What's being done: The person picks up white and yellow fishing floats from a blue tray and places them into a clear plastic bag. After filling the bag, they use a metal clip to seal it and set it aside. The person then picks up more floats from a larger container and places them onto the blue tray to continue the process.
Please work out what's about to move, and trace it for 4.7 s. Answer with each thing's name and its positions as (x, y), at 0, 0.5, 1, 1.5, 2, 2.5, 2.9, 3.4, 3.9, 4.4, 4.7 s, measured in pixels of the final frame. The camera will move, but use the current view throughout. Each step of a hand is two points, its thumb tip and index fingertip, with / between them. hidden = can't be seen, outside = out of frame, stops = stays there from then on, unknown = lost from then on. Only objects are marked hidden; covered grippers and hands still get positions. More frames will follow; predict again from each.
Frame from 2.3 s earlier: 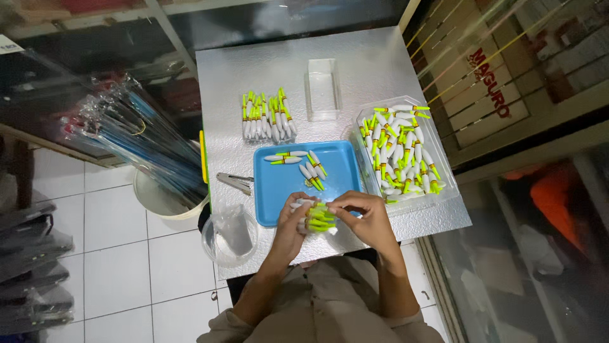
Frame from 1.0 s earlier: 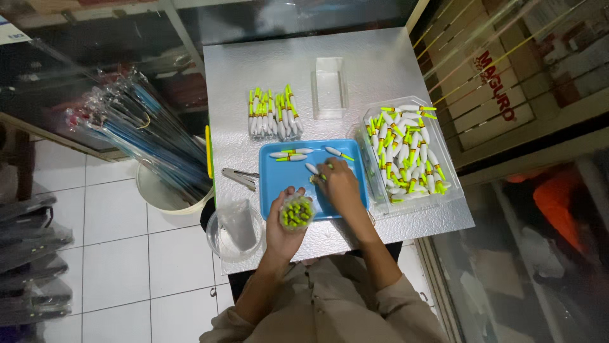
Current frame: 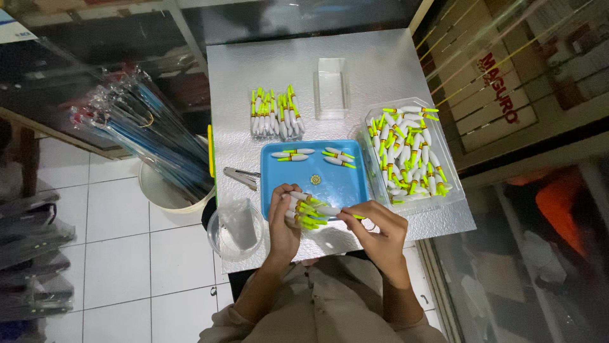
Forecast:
clear plastic bag of floats: (305, 212) (313, 215) (311, 215) (315, 213) (319, 209) (317, 197) (311, 197) stops
white and yellow fishing float: (338, 212) (317, 203) hidden hidden hidden hidden hidden hidden hidden hidden hidden
left hand: (284, 196)/(289, 190) (294, 198)/(294, 191) (307, 203)/(296, 181) (310, 197)/(305, 183) (310, 191)/(305, 183) (301, 182)/(299, 181) (301, 182)/(302, 199) (293, 180)/(295, 180) (293, 186)/(291, 183) (295, 185)/(290, 183) (289, 185)/(287, 183)
right hand: (339, 213)/(340, 211) (336, 219)/(330, 211) (327, 215)/(325, 216) (324, 216)/(326, 200) (334, 200)/(338, 205) (344, 199)/(343, 188) (325, 212)/(323, 192) (318, 194)/(324, 201) (311, 197)/(323, 201) (324, 195)/(321, 194) (340, 193)/(335, 191)

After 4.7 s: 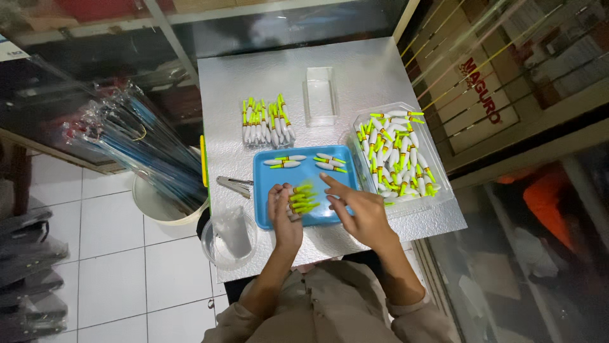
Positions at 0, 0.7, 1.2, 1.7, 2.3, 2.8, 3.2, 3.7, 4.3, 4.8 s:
clear plastic bag of floats: (302, 201) (295, 203) (284, 210) (291, 205) (302, 211) (302, 210) (299, 206) (286, 203) (290, 205) (295, 210)
white and yellow fishing float: (330, 167) (330, 167) (328, 167) (338, 206) (307, 205) (302, 203) hidden hidden hidden hidden
white and yellow fishing float: (330, 162) (330, 162) (330, 162) (330, 162) (330, 162) (330, 162) (330, 162) (328, 160) (330, 172) (309, 211)
right hand: (331, 194)/(326, 192) (326, 191)/(330, 187) (341, 174)/(339, 170) (353, 212)/(364, 211) (323, 208)/(324, 215) (317, 208)/(317, 209) (317, 221)/(314, 209) (333, 175)/(329, 167) (325, 175)/(335, 160) (316, 210)/(314, 204)

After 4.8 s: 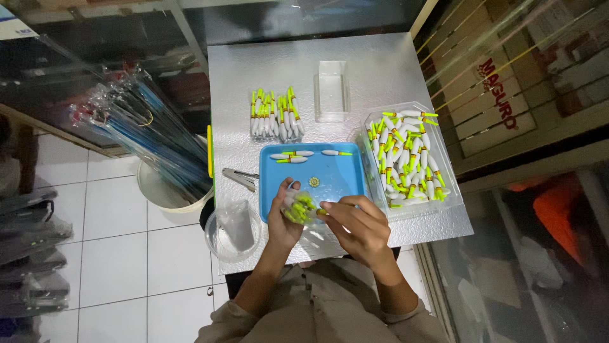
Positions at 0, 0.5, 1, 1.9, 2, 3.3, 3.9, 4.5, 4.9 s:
clear plastic bag of floats: (300, 207) (302, 205) (306, 205) (295, 197) (301, 197) (313, 206) (321, 201) (291, 197) (292, 198)
white and yellow fishing float: (336, 152) (336, 152) (336, 152) (336, 152) (336, 152) (343, 213) (328, 199) hidden hidden
left hand: (282, 189)/(290, 181) (287, 189)/(294, 182) (288, 188)/(296, 180) (280, 188)/(298, 184) (284, 186)/(305, 179) (295, 193)/(298, 181) (307, 190)/(303, 178) (277, 191)/(287, 191) (274, 193)/(287, 190)
right hand: (323, 212)/(322, 206) (318, 205)/(312, 213) (324, 214)/(324, 182) (345, 171)/(343, 152) (346, 170)/(343, 154) (352, 199)/(350, 198) (335, 200)/(336, 202) (316, 162)/(308, 157) (300, 175)/(299, 174)

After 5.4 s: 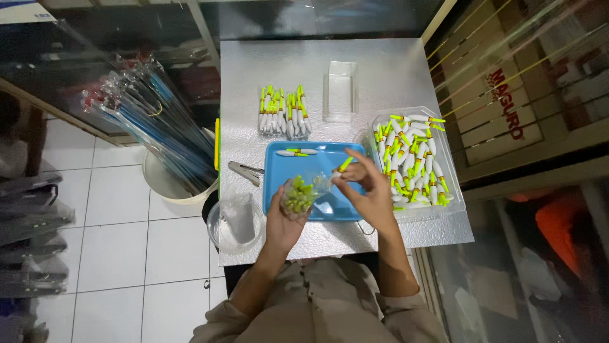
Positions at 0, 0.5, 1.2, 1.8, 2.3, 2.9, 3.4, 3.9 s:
clear plastic bag of floats: (300, 195) (308, 200) (307, 200) (302, 203) (299, 204) (297, 206) (283, 200) (286, 203)
white and yellow fishing float: (343, 168) (339, 188) (315, 197) hidden hidden hidden hidden hidden
left hand: (280, 190)/(292, 180) (290, 191)/(299, 181) (292, 188)/(300, 179) (290, 193)/(299, 184) (283, 191)/(298, 182) (287, 191)/(303, 184) (269, 194)/(286, 182) (267, 191)/(283, 177)
right hand: (335, 182)/(348, 149) (340, 189)/(350, 177) (319, 201)/(318, 201) (311, 204)/(310, 205) (316, 209)/(312, 208) (306, 218)/(302, 217) (301, 165)/(293, 157) (305, 166)/(300, 160)

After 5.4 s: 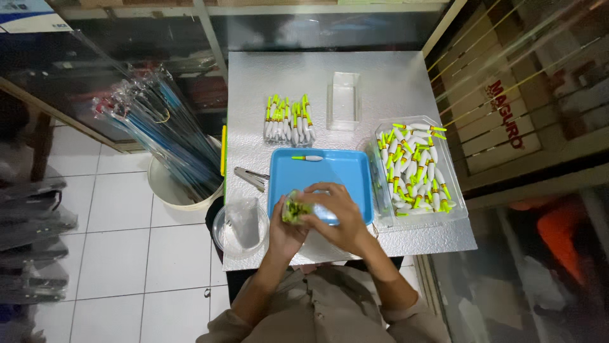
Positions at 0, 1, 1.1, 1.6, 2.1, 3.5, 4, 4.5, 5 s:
clear plastic bag of floats: (295, 209) (295, 195) (297, 195) (304, 195) (309, 196) (314, 189) (337, 196) (330, 193) (327, 199)
white and yellow fishing float: (308, 158) (318, 162) (331, 162) (318, 182) (316, 188) hidden hidden hidden hidden
left hand: (282, 198)/(296, 196) (277, 188)/(288, 187) (278, 187)/(290, 186) (289, 193)/(297, 183) (294, 194)/(299, 183) (298, 185)/(305, 173) (326, 204)/(318, 170) (339, 196)/(336, 180) (338, 204)/(340, 191)
right hand: (299, 213)/(299, 204) (319, 158)/(318, 140) (334, 160)/(341, 141) (323, 184)/(331, 173) (321, 186)/(325, 183) (341, 200)/(340, 187) (348, 176)/(338, 181) (358, 173)/(351, 174) (336, 194)/(337, 193)

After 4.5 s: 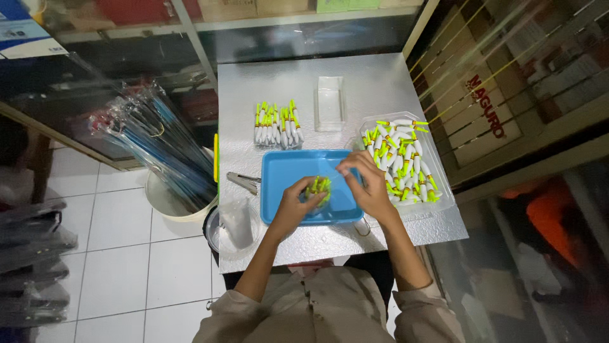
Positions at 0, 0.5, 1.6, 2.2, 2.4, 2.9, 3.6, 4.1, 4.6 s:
clear plastic bag of floats: (319, 191) (316, 196) (327, 196) (326, 200) (326, 201) (325, 202) (324, 199) stops
left hand: (328, 194)/(325, 179) (328, 202)/(328, 189) (331, 199)/(332, 188) (330, 188)/(334, 182) (326, 185)/(334, 181) (320, 188)/(327, 191) (319, 187)/(327, 189) (324, 185)/(330, 167) (324, 190)/(334, 182)
right hand: (342, 168)/(336, 169) (324, 191)/(325, 189) (334, 180)/(337, 175) (336, 189)/(337, 185) (335, 191)/(337, 188) (342, 187)/(337, 190) (333, 189)/(331, 189) (338, 187)/(333, 188) (340, 186)/(339, 192)

